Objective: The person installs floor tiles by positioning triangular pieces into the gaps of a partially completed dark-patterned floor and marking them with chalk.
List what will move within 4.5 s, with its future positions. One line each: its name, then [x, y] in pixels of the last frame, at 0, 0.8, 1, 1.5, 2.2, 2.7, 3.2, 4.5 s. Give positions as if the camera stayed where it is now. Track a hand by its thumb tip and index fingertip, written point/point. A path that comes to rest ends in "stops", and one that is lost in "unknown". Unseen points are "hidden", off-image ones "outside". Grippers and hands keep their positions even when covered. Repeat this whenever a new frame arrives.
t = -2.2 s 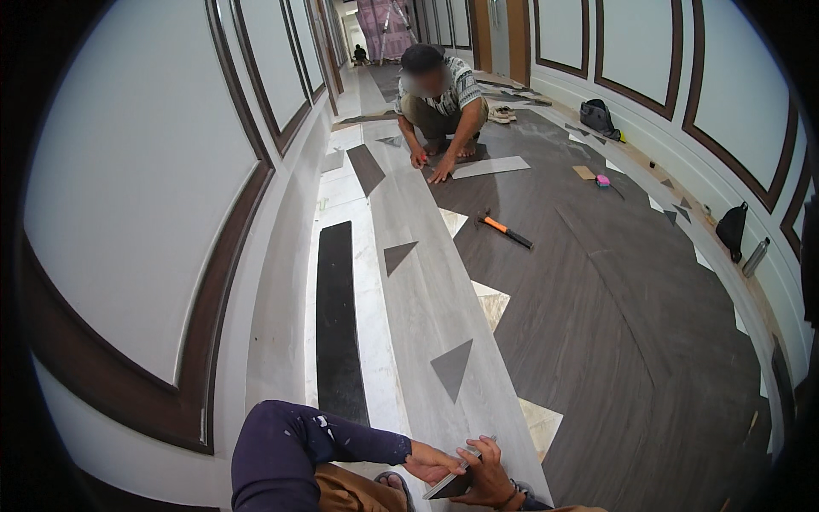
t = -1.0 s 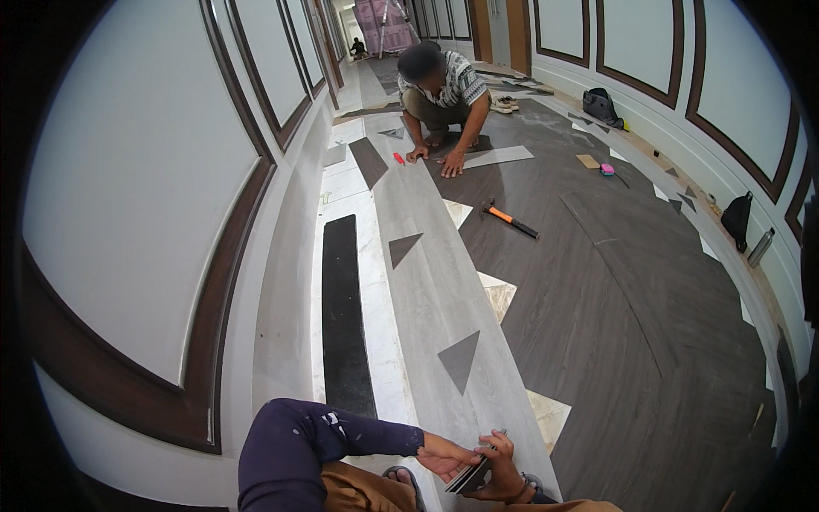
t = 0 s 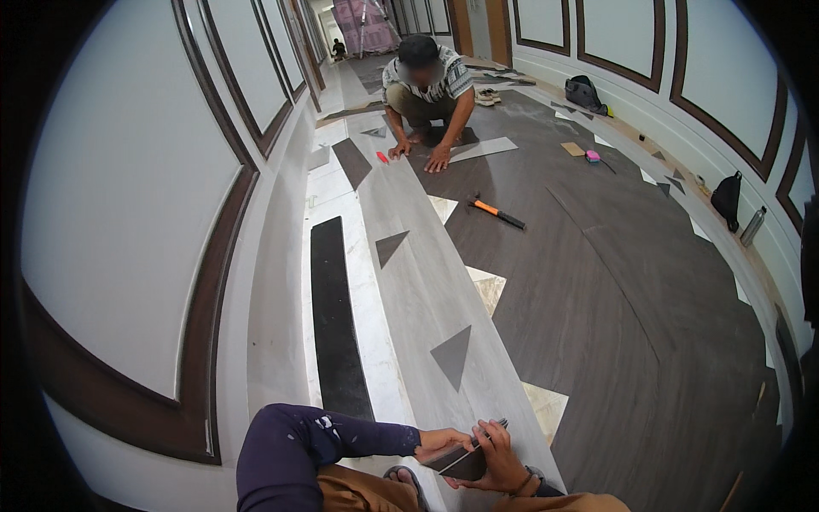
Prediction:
stack of triangular tile pieces: [462, 460] [466, 417] [452, 412] [417, 403] [417, 415] [419, 413] [415, 414] [436, 409]
gray triangular tile piece: hidden hidden [473, 431] [535, 413] [537, 406] [546, 402] [543, 404] [508, 401]
left hand: [472, 447]/[481, 464] [470, 438]/[484, 429] [467, 430]/[467, 425] [422, 411]/[431, 401] [420, 424]/[429, 411] [422, 425]/[431, 413] [418, 425]/[427, 412] [435, 376]/[464, 402]
right hand: [458, 483]/[477, 431] [492, 444]/[495, 428] [488, 444]/[488, 443] [530, 424]/[530, 426] [535, 422]/[552, 404] [537, 417]/[555, 408] [562, 413]/[568, 404] [526, 416]/[527, 412]

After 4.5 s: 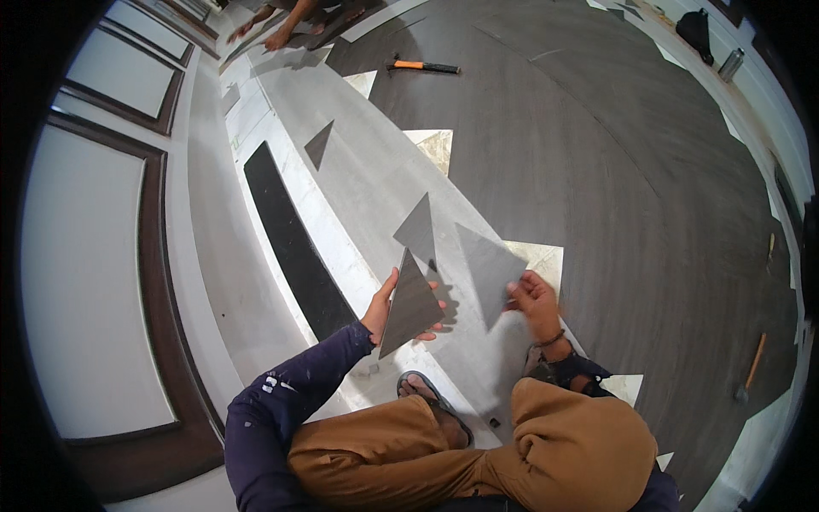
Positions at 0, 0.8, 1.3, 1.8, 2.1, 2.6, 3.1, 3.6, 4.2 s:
stack of triangular tile pieces: [409, 305] [430, 299] [436, 306] [443, 311] [447, 317] [468, 325] [472, 324] [480, 315] [498, 316]
left hand: [393, 267]/[437, 285] [428, 293]/[445, 295] [437, 284]/[451, 302] [446, 304]/[450, 299] [449, 309]/[446, 305] [474, 321]/[469, 302] [480, 327]/[472, 299] [480, 317]/[479, 288] [434, 244]/[409, 208]
right hand: [513, 284]/[513, 277] [444, 326]/[458, 295] [441, 334]/[437, 302] [447, 340]/[443, 306] [450, 340]/[451, 301] [464, 342]/[462, 307] [471, 339]/[472, 303] [476, 333]/[477, 295] [490, 330]/[504, 291]

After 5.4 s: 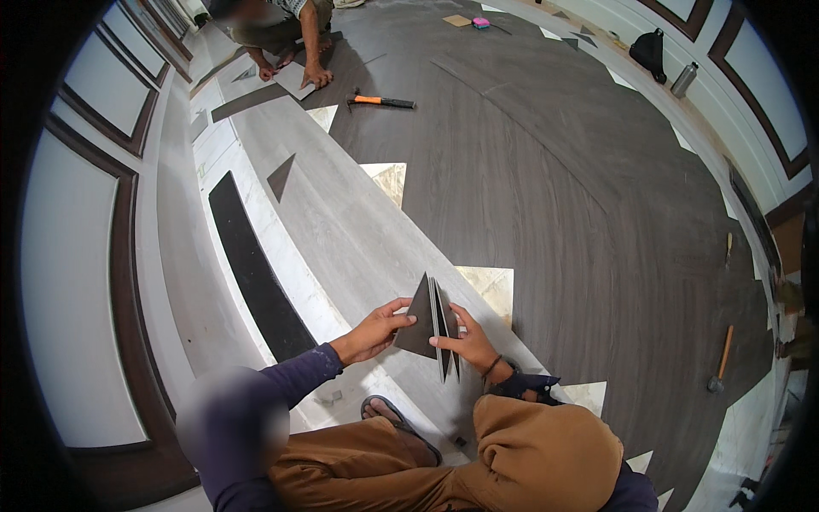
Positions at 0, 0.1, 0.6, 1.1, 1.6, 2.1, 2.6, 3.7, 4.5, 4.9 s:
stack of triangular tile pieces: [443, 328] [446, 327] [424, 346] [418, 350] [431, 347] [432, 360] [431, 358] [402, 296] [359, 204] [269, 264]
gray triangular tile piece: [415, 323] [412, 325] [386, 337] hidden hidden hidden hidden hidden hidden hidden
left hand: [416, 320]/[423, 307] [408, 310]/[418, 299] [406, 320]/[415, 320] [403, 308]/[436, 329] [418, 353]/[428, 349] [425, 372]/[431, 357] [425, 369]/[429, 347] [333, 366]/[325, 346] [340, 185]/[362, 178] [258, 248]/[267, 246]
right hand: [434, 341]/[450, 302] [436, 341]/[446, 306] [444, 365]/[418, 329] [432, 368]/[412, 331] [436, 360]/[425, 331] [428, 370]/[420, 348] [432, 369]/[422, 343] [415, 292]/[411, 279] [397, 182]/[403, 207] [351, 125]/[341, 115]

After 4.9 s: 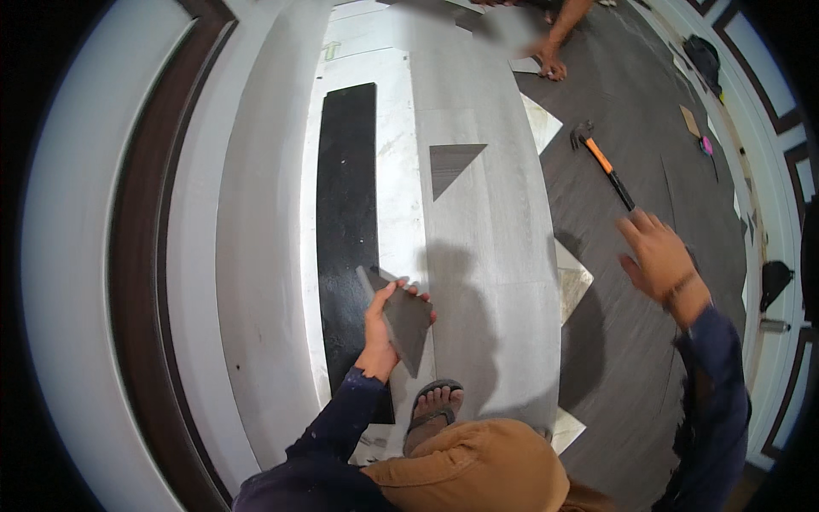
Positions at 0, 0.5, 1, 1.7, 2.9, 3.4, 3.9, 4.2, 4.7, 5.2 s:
stack of triangular tile pieces: [402, 320] [366, 326] [371, 344] [398, 329] [448, 342] [461, 340] [461, 321] [475, 314] [471, 316] [466, 326]
gray triangular tile piece: [452, 164] [452, 164] [438, 179] [408, 319] hidden hidden hidden hidden hidden hidden
left hand: [395, 286]/[406, 285] [311, 302]/[358, 280] [323, 316]/[367, 291] [357, 326]/[411, 282] [450, 344]/[447, 294] [481, 350]/[468, 309] [481, 316]/[448, 302] [489, 312]/[472, 294] [488, 316]/[474, 301] [486, 328]/[473, 319]
right hand: [623, 261]/[622, 232] [460, 170]/[460, 141] [454, 190]/[457, 155] [438, 328]/[438, 301] [452, 373]/[443, 308] [461, 365]/[464, 303] [468, 353]/[473, 328] [481, 334]/[486, 320] [480, 336]/[482, 317] [486, 340]/[483, 322]

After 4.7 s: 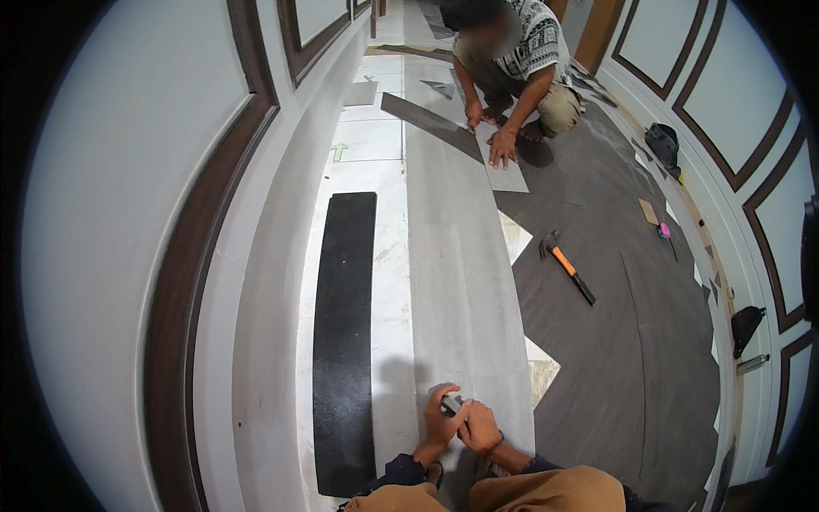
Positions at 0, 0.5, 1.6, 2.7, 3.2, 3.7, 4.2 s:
stack of triangular tile pieces: [452, 404] [448, 413] [470, 425] [442, 397] [434, 365] [479, 329] outside
left hand: [468, 403]/[456, 391] [466, 413]/[454, 406] [485, 433]/[488, 400] [412, 371]/[429, 380] [408, 353]/[438, 348] [449, 297]/[466, 304] outside
right hand: [459, 423]/[461, 406] [465, 426]/[462, 410] [470, 453]/[476, 400] [457, 413]/[456, 385] [454, 394]/[447, 382] [525, 388]/[526, 324] unknown

